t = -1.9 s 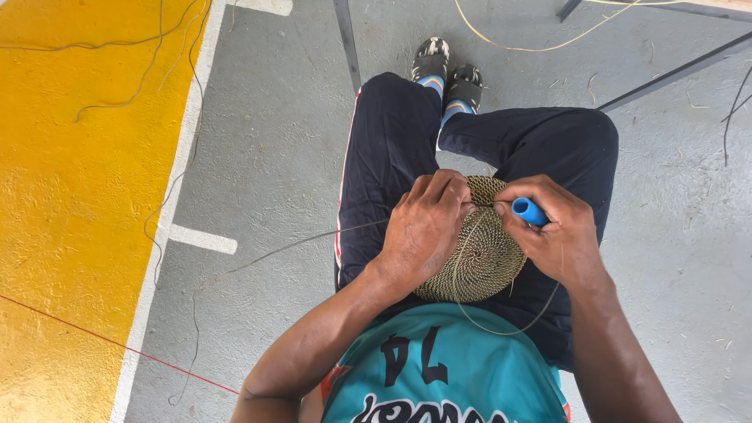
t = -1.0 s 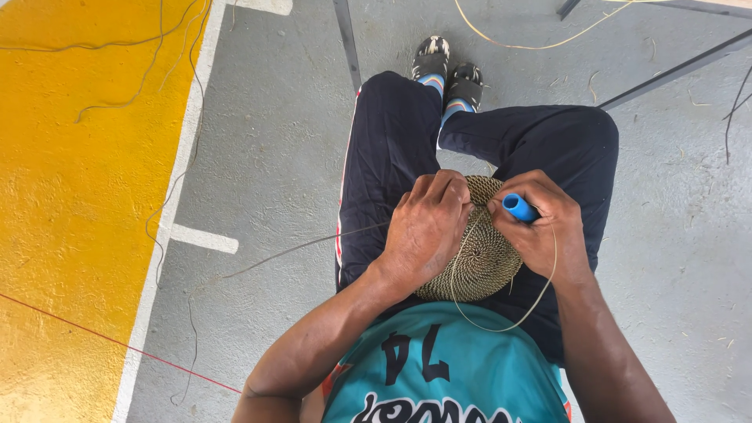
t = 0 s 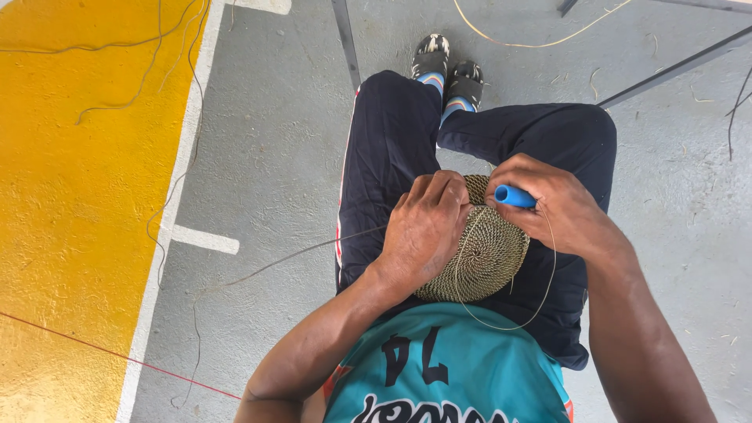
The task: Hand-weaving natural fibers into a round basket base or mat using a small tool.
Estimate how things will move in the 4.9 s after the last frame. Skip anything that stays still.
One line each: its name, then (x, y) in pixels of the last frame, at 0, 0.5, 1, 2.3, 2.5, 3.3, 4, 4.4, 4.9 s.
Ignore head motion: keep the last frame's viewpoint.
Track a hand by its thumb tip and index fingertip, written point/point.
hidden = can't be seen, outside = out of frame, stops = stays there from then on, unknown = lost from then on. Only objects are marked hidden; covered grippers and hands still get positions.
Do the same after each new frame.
blue-handled awl: (515, 197) (523, 202) (523, 198) (544, 171) (539, 167) (528, 174) (613, 167) (516, 316) (532, 260)
pale weaving fiber strand: (512, 328) (514, 327) (504, 323) (537, 323) (540, 318) (535, 318) (562, 330) (547, 264) (608, 195)
right hand: (493, 208)/(490, 190) (489, 209)/(493, 194) (488, 197)/(490, 175) (538, 158)/(550, 162) (532, 155)/(540, 157) (527, 164)/(531, 162) (586, 173)/(586, 166) (481, 337)/(473, 298) (729, 263)/(719, 250)

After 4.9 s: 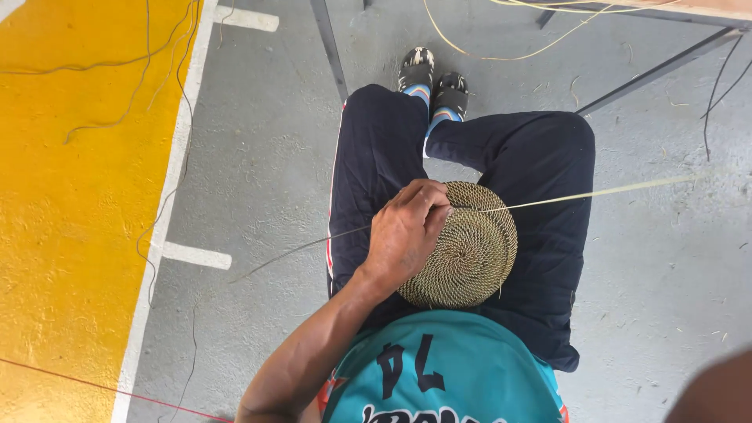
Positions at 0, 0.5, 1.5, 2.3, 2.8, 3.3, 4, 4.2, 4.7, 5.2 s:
blue-handled awl: (515, 260) (529, 198) (522, 212) (512, 208) (511, 197) (499, 251) (503, 180) (507, 185) (466, 247) (457, 268)
pale weaving fiber strand: (587, 195) (504, 306) (488, 325) (507, 316) (519, 302) (541, 226) (528, 89) (486, 95) (500, 99) (477, 122)
left hand: (444, 209)/(439, 201) (468, 216)/(459, 204) (449, 208)/(450, 199) (448, 211)/(448, 201) (454, 208)/(444, 203) (451, 206)/(454, 199) (452, 212)/(465, 200) (442, 212)/(466, 196) (439, 211)/(462, 190) (444, 203)/(459, 192)
right hand: (703, 256)/(693, 245) (482, 185)/(483, 176) (487, 199)/(490, 187) (482, 204)/(488, 195) (477, 200)/(479, 193) (470, 238)/(480, 217) (476, 184)/(475, 178) (477, 178)/(487, 172) (465, 237)/(464, 227) (458, 258)/(449, 241)

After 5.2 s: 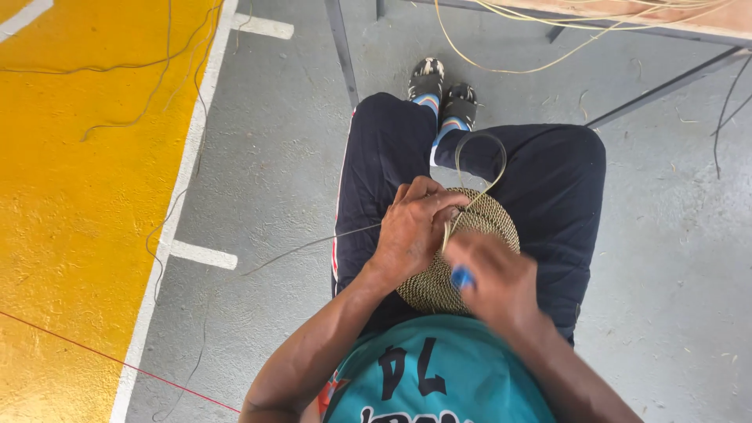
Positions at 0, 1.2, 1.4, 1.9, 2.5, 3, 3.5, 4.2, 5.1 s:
blue-handled awl: (463, 277) (533, 217) (498, 223) (527, 231) (535, 217) (510, 231) (508, 233) (509, 231) (517, 224)
pale weaving fiber strand: (484, 134) (447, 256) (425, 271) (431, 279) (484, 330) (479, 333) (479, 332) (479, 331) (507, 326)
left hand: (451, 213)/(466, 202) (454, 213)/(452, 184) (461, 206)/(457, 200) (460, 206)/(455, 201) (459, 215)/(457, 205) (457, 214)/(450, 209) (455, 215)/(448, 209) (457, 214)/(452, 201) (461, 216)/(453, 205)
right hand: (464, 267)/(455, 250) (492, 200)/(494, 187) (480, 215)/(477, 197) (490, 230)/(494, 217) (490, 210)/(489, 200) (483, 206)/(488, 200) (479, 210)/(485, 202) (481, 209)/(486, 201) (485, 214)/(489, 204)

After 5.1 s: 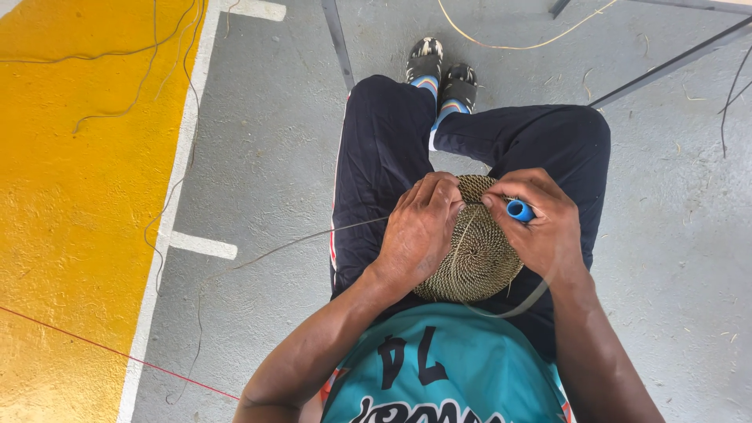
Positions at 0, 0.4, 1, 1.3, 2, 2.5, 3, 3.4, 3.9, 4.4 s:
blue-handled awl: (519, 210) (518, 209) (562, 190) (561, 167) (532, 167) (528, 172) (525, 176) (522, 175) (522, 177) (573, 206)
pale weaving fiber strand: (508, 315) (511, 311) (556, 282) (582, 269) (581, 279) (577, 280) (564, 251) (565, 271) (563, 274) (546, 290)
right hand: (486, 201)/(490, 190) (485, 202)/(487, 194) (524, 181)/(543, 156) (595, 154)/(577, 144) (548, 160)/(525, 152) (543, 170)/(522, 163) (541, 173)/(519, 165) (539, 170)/(518, 165) (535, 175)/(517, 169) (533, 222)/(541, 190)

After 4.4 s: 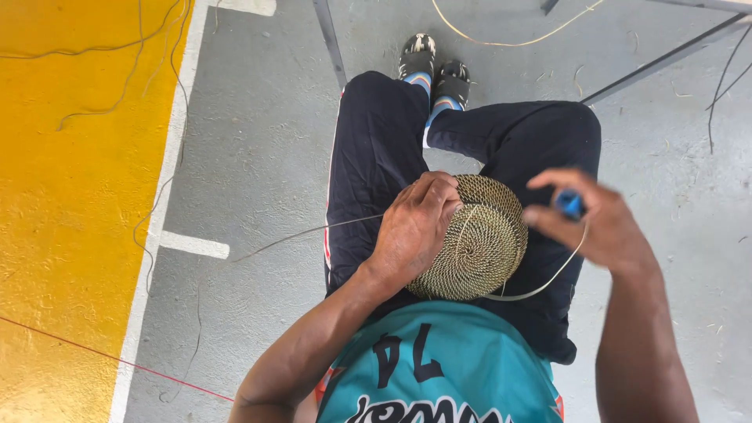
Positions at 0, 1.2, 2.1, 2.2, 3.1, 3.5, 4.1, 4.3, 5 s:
blue-handled awl: (570, 204) (492, 243) (669, 196) (696, 189) (529, 229) (535, 221) (525, 199) (521, 197) (520, 197)
pale weaving fiber strand: (543, 288) (487, 274) (617, 223) (569, 276) (480, 321) (493, 309) (526, 297) (515, 288) (533, 300)
right hand: (530, 220)/(538, 188) (467, 222)/(470, 208) (709, 167)/(695, 178) (644, 151)/(652, 154) (499, 194)/(508, 187) (503, 197)/(514, 185) (491, 194)/(502, 181) (486, 193)/(499, 177) (483, 192)/(493, 168)

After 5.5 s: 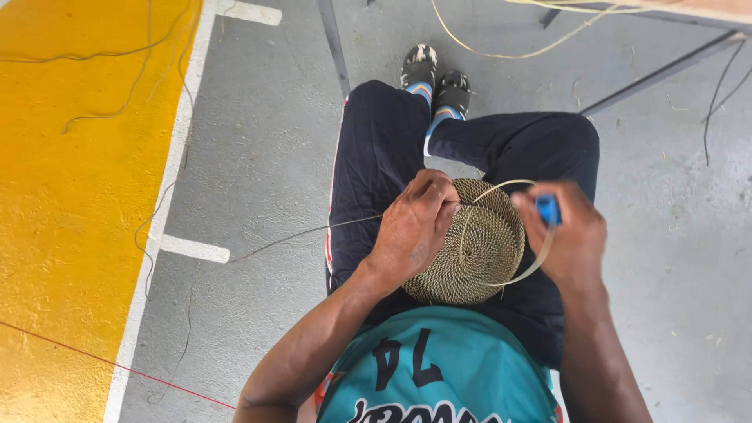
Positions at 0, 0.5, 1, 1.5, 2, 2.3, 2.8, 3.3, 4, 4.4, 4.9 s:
blue-handled awl: (548, 210) (499, 218) (502, 182) (474, 224) (484, 240) (466, 235) (399, 409) (580, 261) (415, 63) stops
pale weaving fiber strand: (535, 266) (576, 132) (498, 105) (482, 95) (484, 122) (481, 126) (433, 276) (580, 120) (564, 258) (522, 296) (544, 306)
left hand: (455, 203)/(448, 200) (454, 204)/(455, 195) (448, 204)/(468, 192) (448, 198)/(464, 185) (445, 197)/(463, 186) (445, 201)/(462, 188) (452, 202)/(462, 192) (450, 200)/(449, 194) (442, 204)/(452, 195) (464, 207)/(460, 199) (469, 209)/(466, 200)
right hand: (507, 208)/(526, 191) (474, 206)/(483, 197) (472, 184)/(480, 174) (465, 211)/(467, 201) (460, 229)/(472, 198) (462, 229)/(459, 208) (389, 399)/(382, 371) (542, 409)/(553, 386) (569, 153)/(572, 147) (529, 185)/(534, 172) (546, 181)/(560, 169)

